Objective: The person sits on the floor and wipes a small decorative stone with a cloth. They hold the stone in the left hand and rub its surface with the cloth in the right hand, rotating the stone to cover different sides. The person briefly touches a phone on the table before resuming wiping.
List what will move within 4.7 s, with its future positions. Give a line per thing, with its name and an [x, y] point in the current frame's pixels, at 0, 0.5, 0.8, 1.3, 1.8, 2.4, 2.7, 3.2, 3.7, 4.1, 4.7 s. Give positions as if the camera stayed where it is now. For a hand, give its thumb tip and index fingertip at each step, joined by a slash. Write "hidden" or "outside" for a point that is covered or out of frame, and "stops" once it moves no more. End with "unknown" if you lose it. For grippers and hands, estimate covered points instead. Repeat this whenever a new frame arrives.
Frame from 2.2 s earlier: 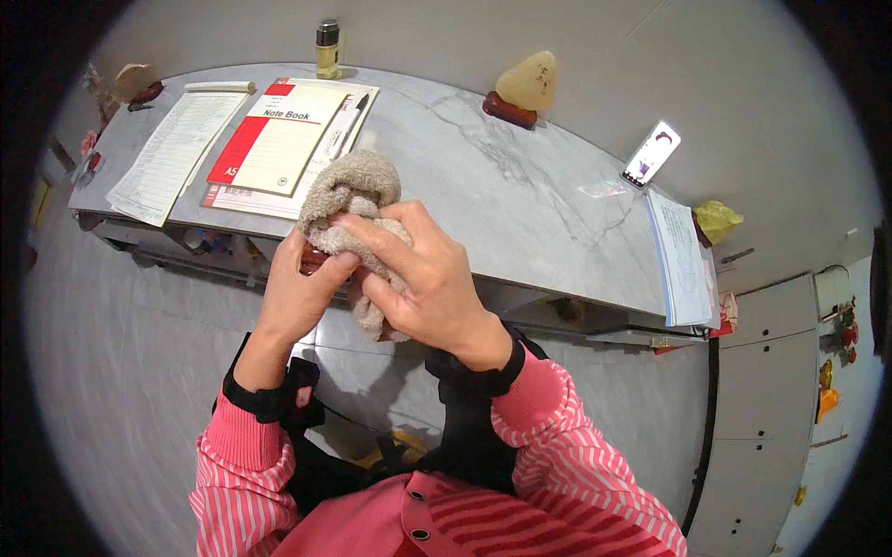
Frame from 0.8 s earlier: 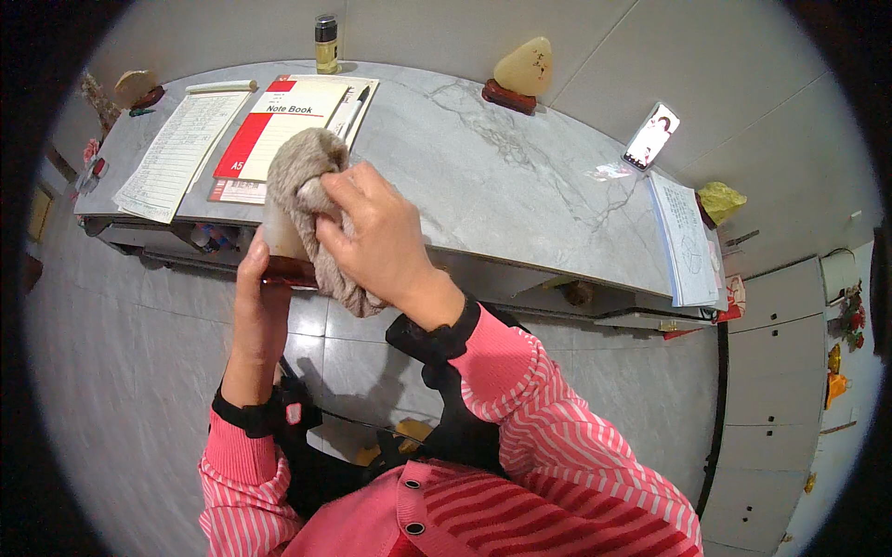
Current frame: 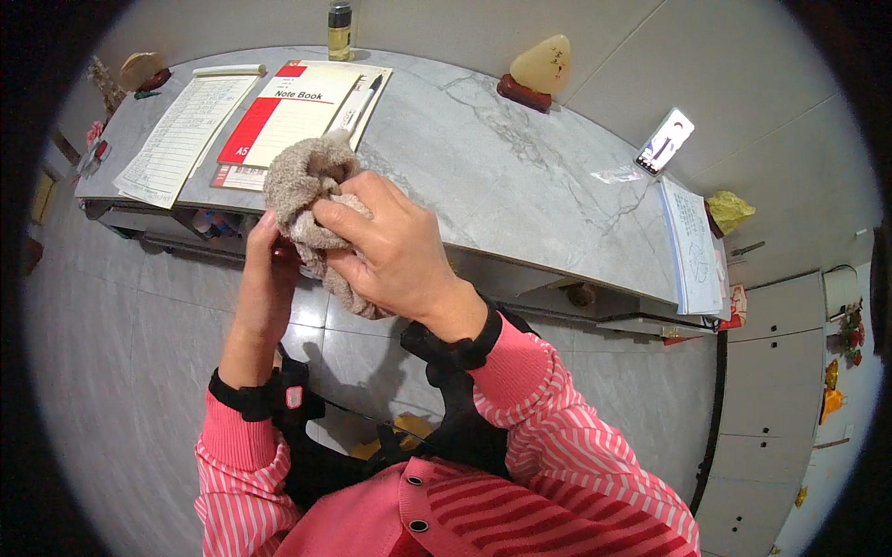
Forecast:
white decorative stone on wooden base: [286, 248] [320, 214] [276, 166] [325, 215] [289, 187] [324, 223] [290, 192] [311, 156] [323, 216] [260, 173] [317, 218]
beige cloth: [318, 206] [376, 190] [316, 210] [372, 191] [334, 221] [368, 191] [351, 198] [316, 217] [377, 185] [312, 218] [373, 188]
left hand: [262, 212]/[300, 193] [275, 231]/[325, 212] [230, 206]/[265, 197] [287, 230]/[330, 201] [243, 199]/[290, 219] [285, 235]/[337, 228] [228, 217]/[280, 200] [240, 209]/[285, 194] [264, 222]/[316, 201] [201, 209]/[252, 182] [261, 224]/[313, 202]
right hand: [331, 252]/[320, 213] [375, 176]/[393, 140] [336, 256]/[325, 213] [378, 184]/[392, 155] [356, 257]/[334, 222] [374, 187]/[381, 151] [349, 203]/[365, 167] [331, 265]/[316, 226] [381, 184]/[392, 139] [324, 274]/[312, 229] [373, 191]/[386, 151]

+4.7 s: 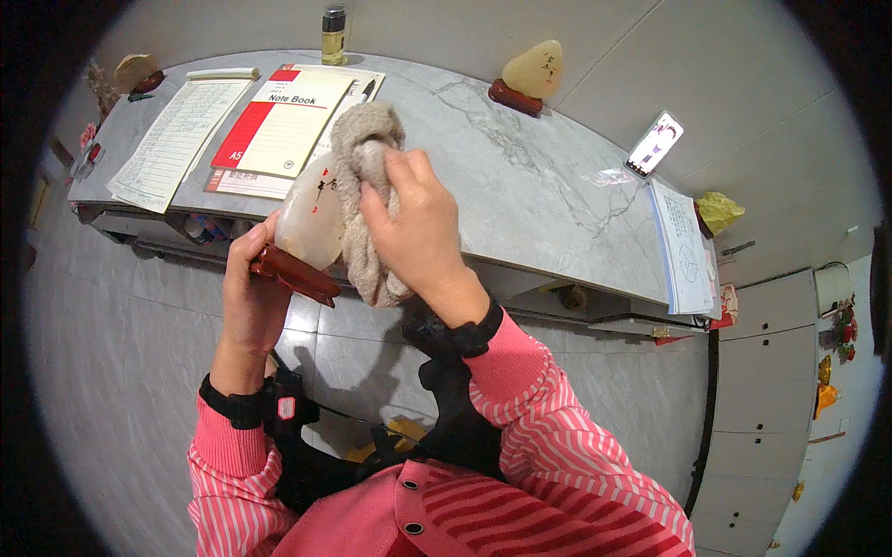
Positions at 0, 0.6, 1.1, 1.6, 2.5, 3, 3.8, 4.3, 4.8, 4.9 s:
white decorative stone on wooden base: [311, 223] [289, 246] [285, 205] [260, 187] [298, 218] [266, 178] [294, 216] [279, 210] [257, 187] [260, 190]
beige cloth: [367, 192] [327, 204] [345, 207] [322, 214] [356, 212] [308, 223] [352, 219] [333, 210] [312, 213] [315, 213]
left hand: [255, 228]/[306, 206] [258, 220]/[302, 205] [219, 220]/[269, 194] [206, 214]/[235, 197] [254, 230]/[285, 204] [254, 220]/[266, 192] [253, 223]/[281, 196] [244, 221]/[265, 194] [236, 212]/[256, 187] [241, 212]/[261, 185]
right hand: [366, 196]/[379, 156] [343, 235]/[338, 194] [341, 213]/[359, 180] [332, 252]/[331, 207] [357, 206]/[363, 170] [331, 272]/[311, 240] [353, 204]/[348, 179] [337, 228]/[351, 199] [331, 273]/[318, 228] [334, 270]/[323, 224]

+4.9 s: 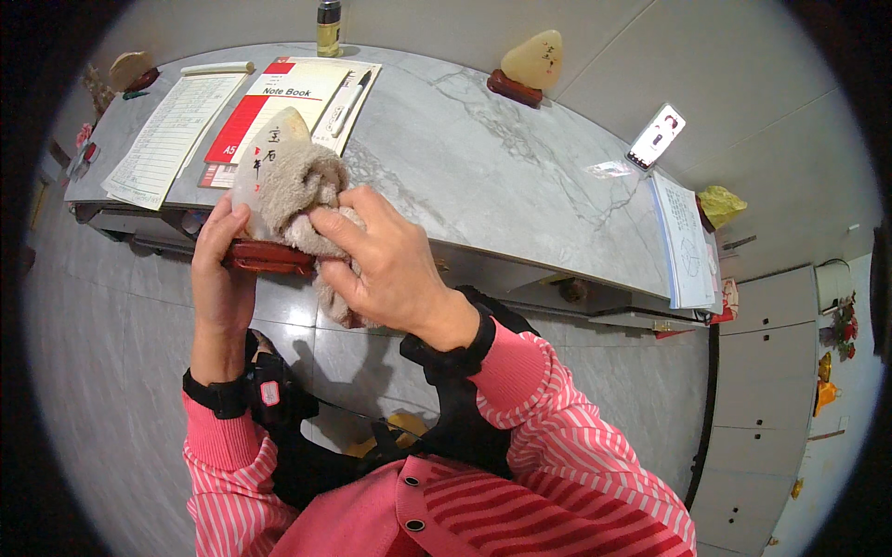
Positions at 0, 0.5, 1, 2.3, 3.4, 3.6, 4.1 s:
white decorative stone on wooden base: [254, 184] [296, 219] [278, 260] [270, 267] [273, 210] [290, 221] [329, 234]
beige cloth: [309, 206] [346, 194] [301, 193] [309, 215] [333, 217] [350, 215] [388, 210]
left hand: [234, 206]/[255, 179] [267, 216]/[292, 196] [244, 200]/[267, 191] [231, 210]/[266, 189] [233, 205]/[256, 184] [251, 209]/[281, 189] [288, 214]/[317, 200]
right hand: [329, 263]/[317, 217] [351, 205]/[359, 160] [312, 252]/[307, 208] [326, 257]/[317, 184] [330, 213]/[329, 191] [351, 201]/[353, 173] [410, 152]/[372, 157]

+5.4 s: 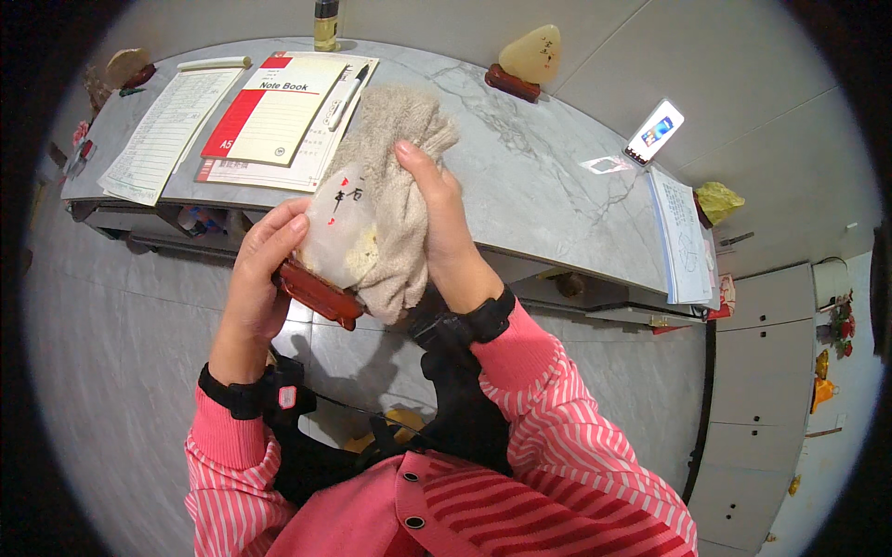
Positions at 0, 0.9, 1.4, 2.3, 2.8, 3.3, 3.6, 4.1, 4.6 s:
white decorative stone on wooden base: [339, 237] [316, 221] [307, 215] [343, 175] [382, 163] [390, 167] stops
beige cloth: [399, 195] [375, 182] [368, 188] [458, 99] [460, 139] stops
left hand: [298, 218]/[328, 203] [288, 212]/[303, 192] [269, 205]/[294, 185] [321, 192]/[337, 169] [358, 175]/[371, 158] [367, 180]/[377, 163] stops
right hand: [402, 147]/[381, 143] [344, 184]/[364, 151] [343, 183]/[355, 154] [445, 119]/[497, 67] [633, 159]/[634, 149] [641, 161]/[638, 154] [640, 155]/[646, 143] [645, 150]/[653, 144] [636, 158]/[638, 155]

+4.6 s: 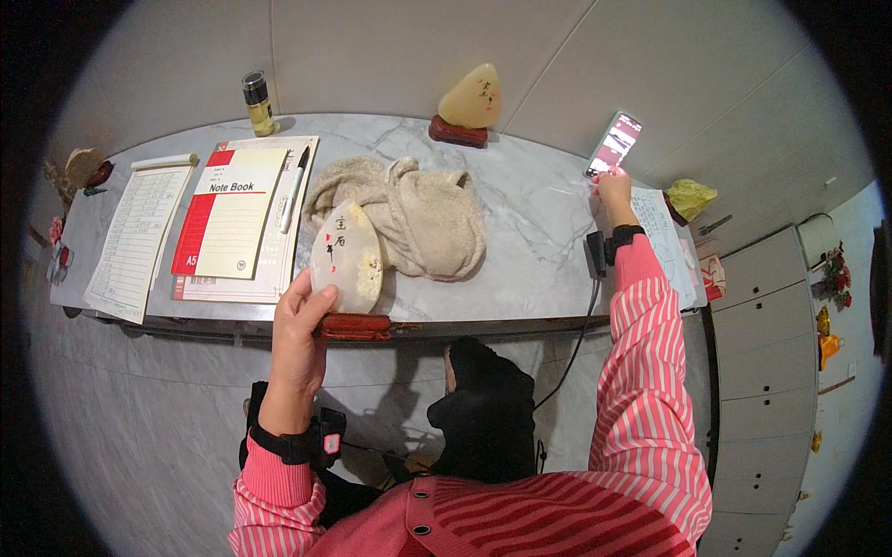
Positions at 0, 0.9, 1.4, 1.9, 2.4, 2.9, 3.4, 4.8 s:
white decorative stone on wooden base: [347, 266] [348, 267] [349, 266] [350, 266] [351, 267] [351, 266] hidden [318, 248]
right hand: [599, 173]/[601, 169] [598, 174]/[603, 167] [596, 172]/[593, 174] [602, 170]/[611, 158] [596, 173]/[596, 170] [593, 177]/[588, 175] [593, 177]/[590, 175] [403, 214]/[406, 175]

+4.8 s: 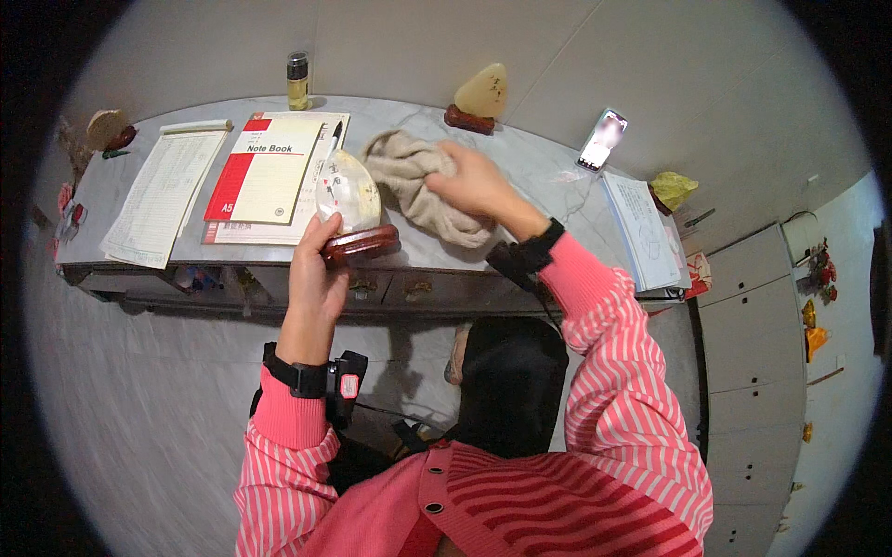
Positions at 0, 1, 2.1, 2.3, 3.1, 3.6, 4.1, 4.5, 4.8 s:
white decorative stone on wooden base: [351, 202] hidden hidden hidden hidden [397, 279] [379, 285] [364, 290] [375, 282]
beige cloth: [425, 188] [310, 210] [449, 217] [454, 213] [433, 222] [458, 208] [421, 211] [415, 219] [422, 218]
left hand: [333, 214]/[339, 195] [269, 212]/[292, 192] [398, 203]/[406, 198] [392, 195]/[413, 199] [379, 202]/[400, 188] [403, 217]/[421, 216] [362, 206]/[378, 198] [362, 217]/[378, 205] [355, 216]/[379, 215]
right hand: [426, 179]/[428, 149] [314, 201]/[318, 141] [445, 232]/[457, 190] [449, 225]/[458, 181] [427, 256]/[434, 197] [456, 200]/[466, 171] [400, 254]/[418, 178] [398, 269]/[410, 188] [411, 250]/[419, 189]

